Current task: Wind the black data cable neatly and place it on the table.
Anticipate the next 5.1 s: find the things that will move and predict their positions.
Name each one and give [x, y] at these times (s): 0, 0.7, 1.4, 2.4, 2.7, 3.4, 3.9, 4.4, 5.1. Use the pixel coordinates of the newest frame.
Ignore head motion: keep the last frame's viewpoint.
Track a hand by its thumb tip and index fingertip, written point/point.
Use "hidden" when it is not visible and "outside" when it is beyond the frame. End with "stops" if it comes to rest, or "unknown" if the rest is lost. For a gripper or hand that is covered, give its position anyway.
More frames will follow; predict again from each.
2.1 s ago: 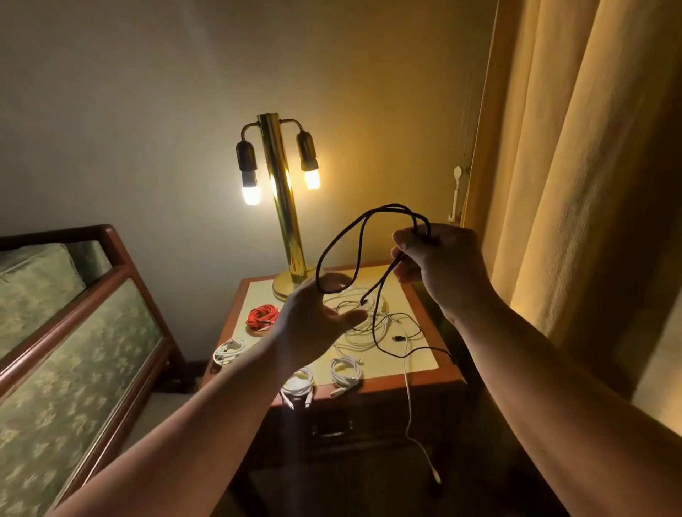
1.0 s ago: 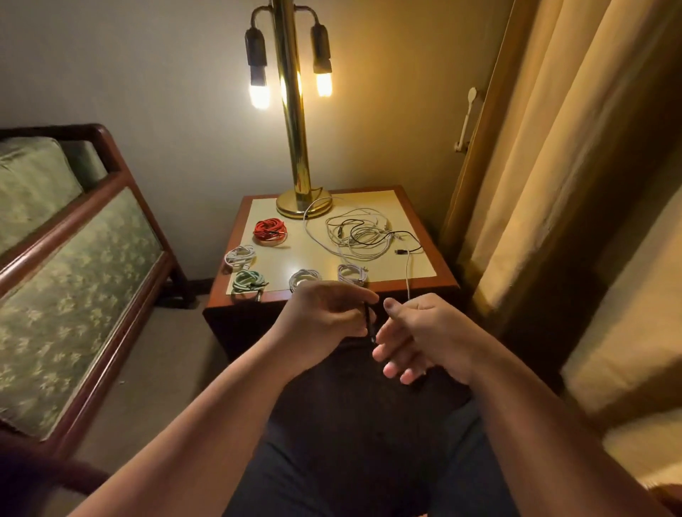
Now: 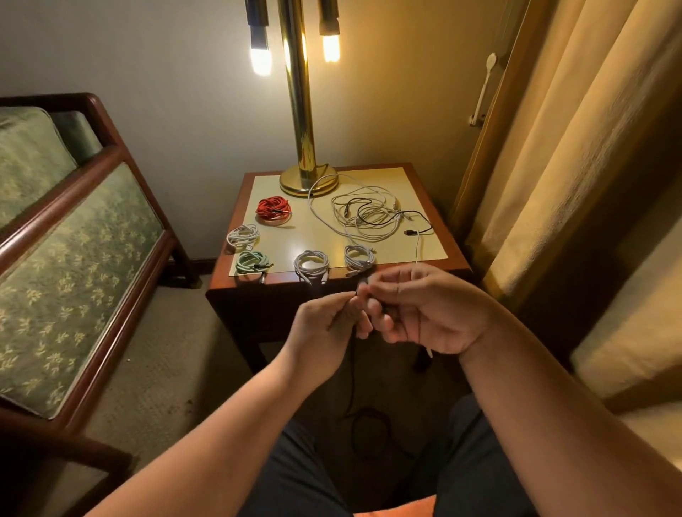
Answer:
thick black data cable: [356, 309] [344, 279] [369, 249] [372, 248] [352, 283] [369, 261] [341, 316] [382, 239] [354, 307]
left hand: [358, 302]/[374, 320] [318, 244]/[323, 277] [358, 284]/[352, 319] [357, 282]/[363, 315] [328, 250]/[331, 278] [363, 288]/[366, 321] [309, 243]/[305, 271] [359, 286]/[362, 317] [340, 267]/[342, 289]
right hand: [369, 290]/[357, 297] [353, 288]/[342, 289] [373, 225]/[361, 220] [376, 228]/[360, 227] [357, 276]/[341, 282] [372, 234]/[353, 239] [344, 302]/[322, 323] [392, 210]/[364, 216] [352, 281]/[336, 303]

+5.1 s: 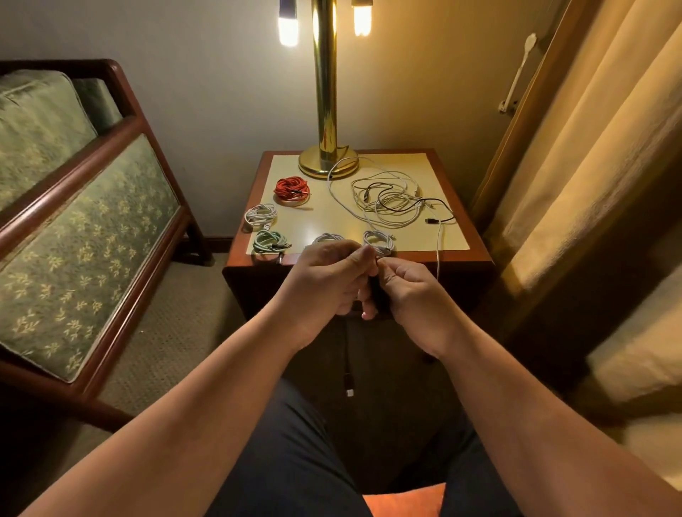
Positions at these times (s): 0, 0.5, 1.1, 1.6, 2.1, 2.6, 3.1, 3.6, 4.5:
thick black data cable: [378, 292] [388, 294] [382, 292] [383, 279] [374, 290] [376, 287] [384, 305] [381, 292] [386, 291]
left hand: [368, 250]/[369, 273] [358, 249]/[366, 269] [361, 254]/[361, 253] [365, 249]/[379, 270] [362, 262]/[363, 266] [378, 263]/[373, 259] [386, 304]/[393, 285] [384, 294]/[390, 263] [367, 287]/[370, 264]
right hand: [377, 265]/[358, 287] [378, 277]/[368, 290] [394, 261]/[378, 288] [399, 249]/[377, 262] [390, 259]/[368, 278] [391, 256]/[370, 266] [394, 280]/[388, 302] [392, 269]/[387, 291] [394, 291]/[389, 288]

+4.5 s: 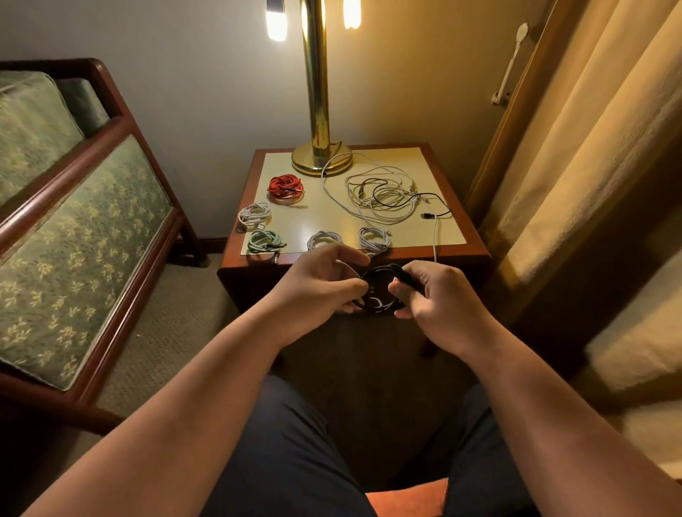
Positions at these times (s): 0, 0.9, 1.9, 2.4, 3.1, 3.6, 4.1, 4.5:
thick black data cable: [384, 289] [375, 290] [375, 285] [364, 275] [375, 273] [379, 275] [363, 285] [360, 289]
left hand: [364, 285]/[367, 262] [346, 287]/[347, 280] [362, 295]/[362, 266] [362, 294]/[360, 259] [341, 272]/[346, 260] [335, 274]/[348, 262] [338, 273]/[335, 278] [357, 289]/[340, 276]
right hand: [392, 288]/[387, 285] [387, 290]/[375, 292] [379, 284]/[372, 280] [370, 276]/[364, 274] [383, 276]/[382, 282] [390, 283]/[385, 284] [368, 293]/[360, 291] [363, 300]/[353, 301]

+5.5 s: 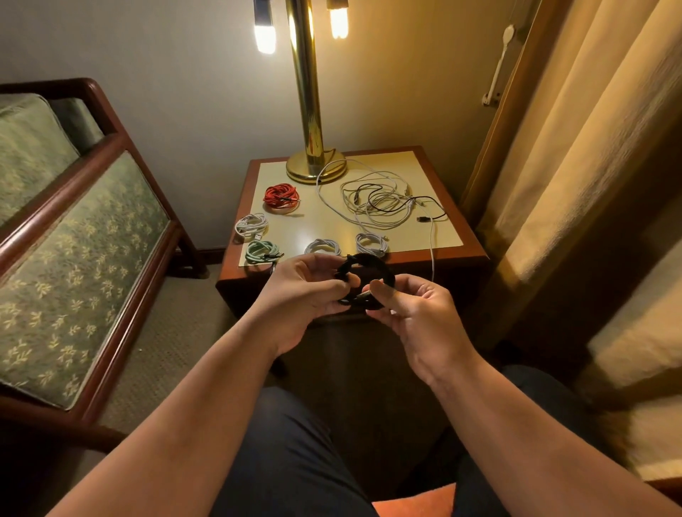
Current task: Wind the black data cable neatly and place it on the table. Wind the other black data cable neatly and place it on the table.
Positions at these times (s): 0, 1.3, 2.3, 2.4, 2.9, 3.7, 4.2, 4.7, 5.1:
thick black data cable: [364, 280] [335, 252] [308, 228] stops
thin black data cable: [389, 199] [389, 199] [389, 199] [389, 199] [398, 203] [422, 130] [467, 118] [478, 131] [430, 180]
left hand: [347, 288]/[347, 263] [323, 250]/[315, 259] [301, 201]/[294, 212] [327, 191]/[323, 196] [367, 193]/[364, 195] [413, 94]/[410, 93] [462, 87]/[461, 80] [452, 99]/[458, 94] [429, 141]/[435, 140]
right hand: [371, 285]/[372, 285] [395, 241]/[397, 222] [391, 240]/[392, 222] [390, 240]/[392, 221] [392, 240]/[392, 222] [450, 163]/[458, 172] [485, 127]/[481, 118] [532, 151]/[531, 144] [467, 242]/[467, 189]

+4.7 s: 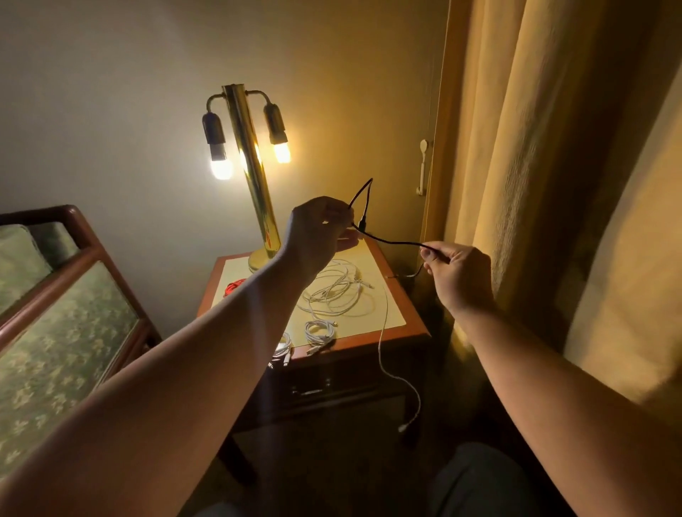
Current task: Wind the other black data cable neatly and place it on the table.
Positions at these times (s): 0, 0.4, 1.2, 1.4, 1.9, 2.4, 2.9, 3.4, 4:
thin black data cable: [378, 238] [338, 284] [291, 372] [299, 355] [281, 376] [283, 384] [314, 352] [278, 391] [285, 398]
left hand: [348, 220]/[352, 216] [330, 254]/[335, 254] [280, 383]/[287, 388] [298, 390]/[305, 404] [251, 347]/[255, 373] [271, 363]/[277, 387] [294, 377]/[298, 405] [254, 362]/[262, 366] [271, 364]/[274, 366]
right hand: [425, 249]/[427, 243] [371, 336]/[376, 285] [283, 349]/[264, 358] [283, 344]/[267, 333] [284, 368]/[270, 378] [269, 369]/[254, 377] [313, 334]/[300, 336] [273, 385]/[259, 406] [291, 379]/[283, 396]

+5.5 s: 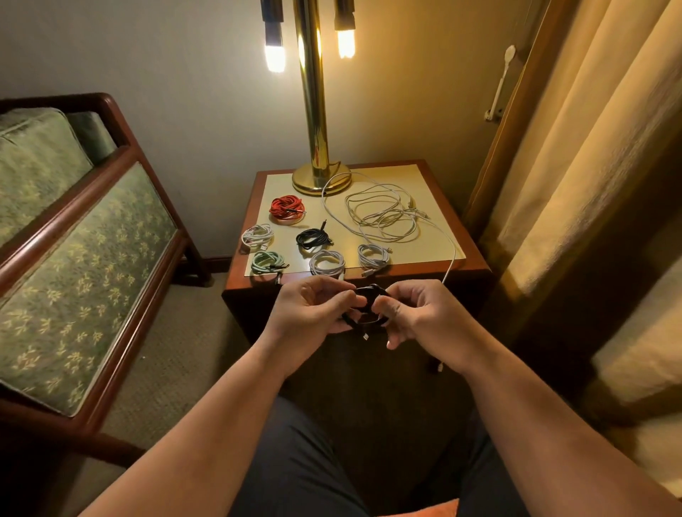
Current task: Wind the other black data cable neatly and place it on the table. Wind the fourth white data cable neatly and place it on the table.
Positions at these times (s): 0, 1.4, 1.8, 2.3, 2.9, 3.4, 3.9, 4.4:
thin black data cable: [365, 306] [370, 304] [365, 302] [371, 313] [355, 280] [331, 207] [340, 233] [338, 233]
left hand: [351, 297]/[352, 288] [358, 300]/[360, 277] [347, 302]/[346, 282] [359, 309]/[353, 304] [340, 272]/[338, 272] [321, 195]/[321, 197] [335, 213]/[331, 214] [356, 201]/[348, 199]
right hand: [377, 300]/[373, 311] [382, 305]/[379, 304] [383, 307]/[380, 310] [386, 308]/[384, 318] [413, 265]/[418, 247] [392, 252]/[399, 227] stops

